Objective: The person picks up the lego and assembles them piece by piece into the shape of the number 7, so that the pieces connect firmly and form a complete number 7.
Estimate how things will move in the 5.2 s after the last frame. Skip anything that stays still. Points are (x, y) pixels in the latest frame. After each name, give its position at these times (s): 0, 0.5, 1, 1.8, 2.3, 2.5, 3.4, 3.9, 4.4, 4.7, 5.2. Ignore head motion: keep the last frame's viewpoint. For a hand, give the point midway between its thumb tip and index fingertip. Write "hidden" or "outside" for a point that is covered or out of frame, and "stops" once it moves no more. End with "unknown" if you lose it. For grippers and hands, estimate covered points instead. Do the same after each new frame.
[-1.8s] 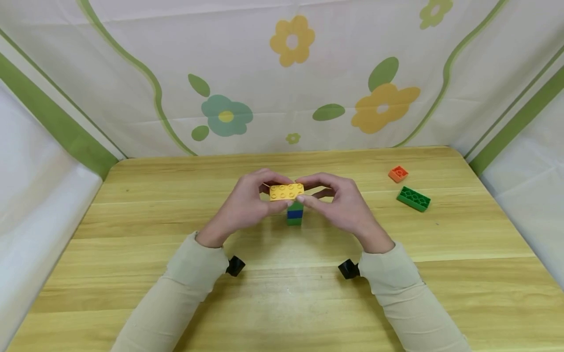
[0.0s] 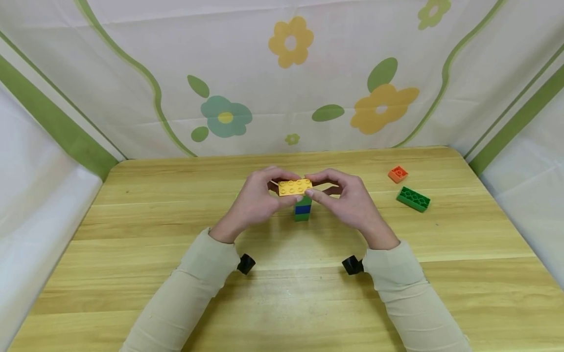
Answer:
left hand: (300, 189) (300, 190) (300, 190) (298, 189) (298, 190) (298, 190) (294, 193) (276, 202) (247, 196) (242, 199) (241, 199)

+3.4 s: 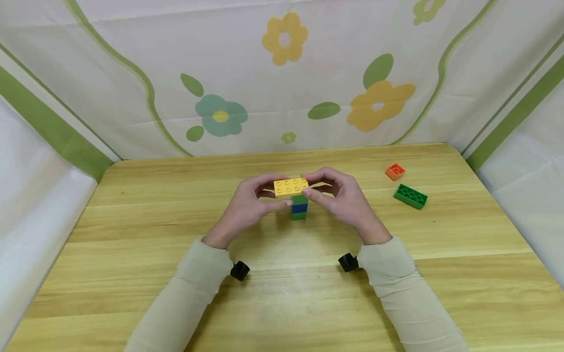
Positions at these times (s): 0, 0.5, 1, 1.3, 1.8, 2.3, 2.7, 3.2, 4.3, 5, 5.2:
small lime green lego brick: (236, 198) (236, 198) (236, 198) (236, 198) (239, 199) (240, 200) (241, 199) (248, 184) (265, 186) stops
left hand: (290, 192) (272, 202) (243, 196) (238, 198) (237, 199) (240, 202) (241, 201) (249, 187) (270, 189) stops

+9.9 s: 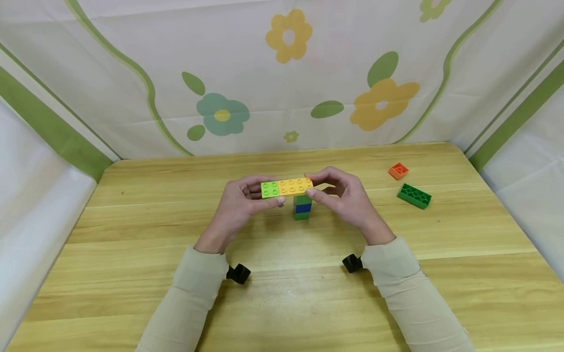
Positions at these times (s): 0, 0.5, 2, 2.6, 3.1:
right hand: (309, 188) (309, 188) (309, 188) (308, 189) (320, 185)

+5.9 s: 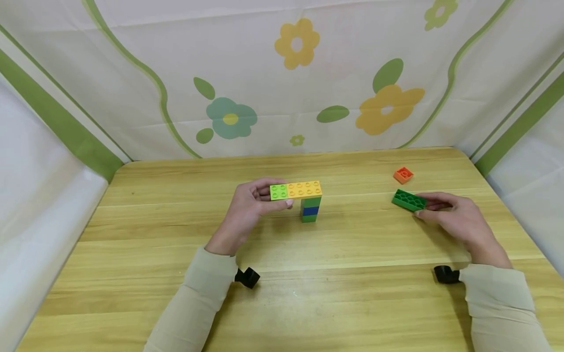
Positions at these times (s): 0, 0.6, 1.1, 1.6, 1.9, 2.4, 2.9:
long dark green lego brick: (409, 201) (401, 200) (399, 197) (394, 196) (392, 196) (369, 187) (342, 176)
right hand: (419, 205) (414, 203) (411, 198) (403, 194) (396, 192) (374, 181) (345, 174)

